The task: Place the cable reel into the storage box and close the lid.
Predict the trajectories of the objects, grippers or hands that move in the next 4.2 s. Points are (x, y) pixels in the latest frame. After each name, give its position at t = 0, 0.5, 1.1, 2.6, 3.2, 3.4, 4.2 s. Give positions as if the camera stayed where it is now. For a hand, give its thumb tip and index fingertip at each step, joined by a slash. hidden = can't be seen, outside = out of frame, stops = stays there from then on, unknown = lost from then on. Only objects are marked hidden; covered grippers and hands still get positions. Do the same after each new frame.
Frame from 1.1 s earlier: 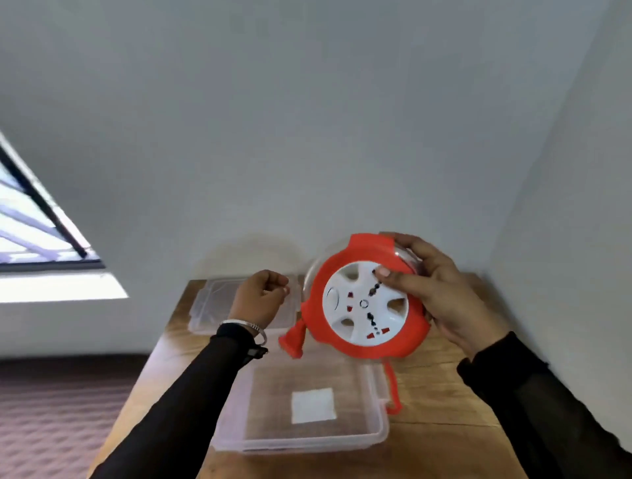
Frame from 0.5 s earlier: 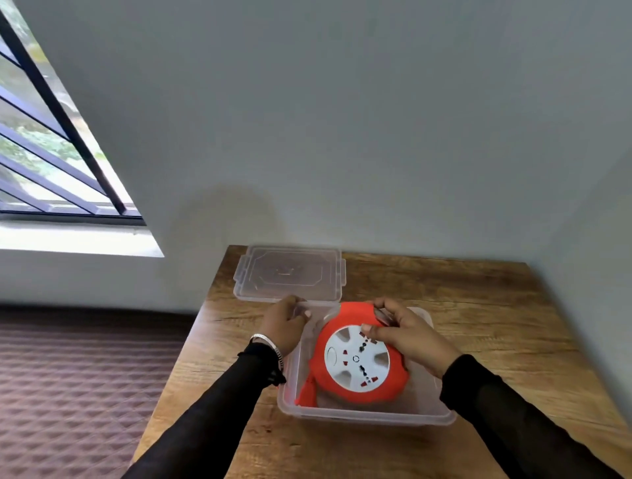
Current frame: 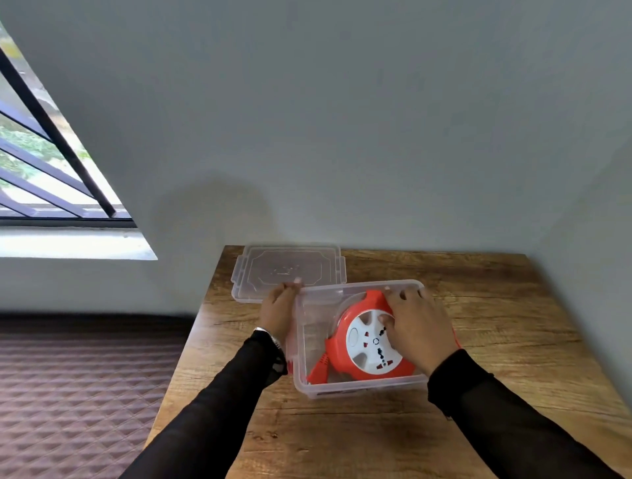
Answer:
red and white cable reel: (373, 340) (374, 336) (386, 339) (386, 339) (372, 320) (355, 296) (338, 241)
clear plastic storage box: (363, 341) (360, 342) (360, 342) (364, 332) (354, 322) (342, 305) (334, 262)
clear plastic lid: (289, 273) (290, 268) (326, 220) (366, 318) (355, 309) (342, 290) (335, 241)
left hand: (300, 284)/(305, 291) (296, 292)/(296, 282) (282, 224)/(299, 211) (306, 318)/(295, 321) (289, 301)/(282, 286) (280, 282)/(273, 268) (292, 232)/(295, 216)
right hand: (383, 308)/(385, 283) (376, 306)/(382, 283) (373, 247)/(376, 245) (427, 317)/(427, 314) (414, 306)/(423, 289) (397, 288)/(406, 275) (380, 243)/(389, 234)

